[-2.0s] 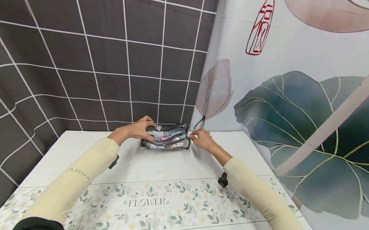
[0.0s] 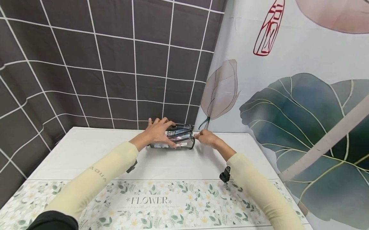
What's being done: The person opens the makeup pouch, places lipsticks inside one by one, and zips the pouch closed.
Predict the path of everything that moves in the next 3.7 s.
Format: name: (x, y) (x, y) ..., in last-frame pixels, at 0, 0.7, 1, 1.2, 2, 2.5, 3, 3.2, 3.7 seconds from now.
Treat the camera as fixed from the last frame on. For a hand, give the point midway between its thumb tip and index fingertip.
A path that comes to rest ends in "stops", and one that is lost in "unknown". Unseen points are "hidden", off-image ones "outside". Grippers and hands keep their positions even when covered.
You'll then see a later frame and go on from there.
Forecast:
left hand: (178, 135) (178, 135) (178, 136) (177, 136) (176, 135) (174, 132) (173, 131) (173, 128) (164, 126)
right hand: (200, 138) (196, 129) (191, 128) (186, 127) (178, 130) (183, 129) stops

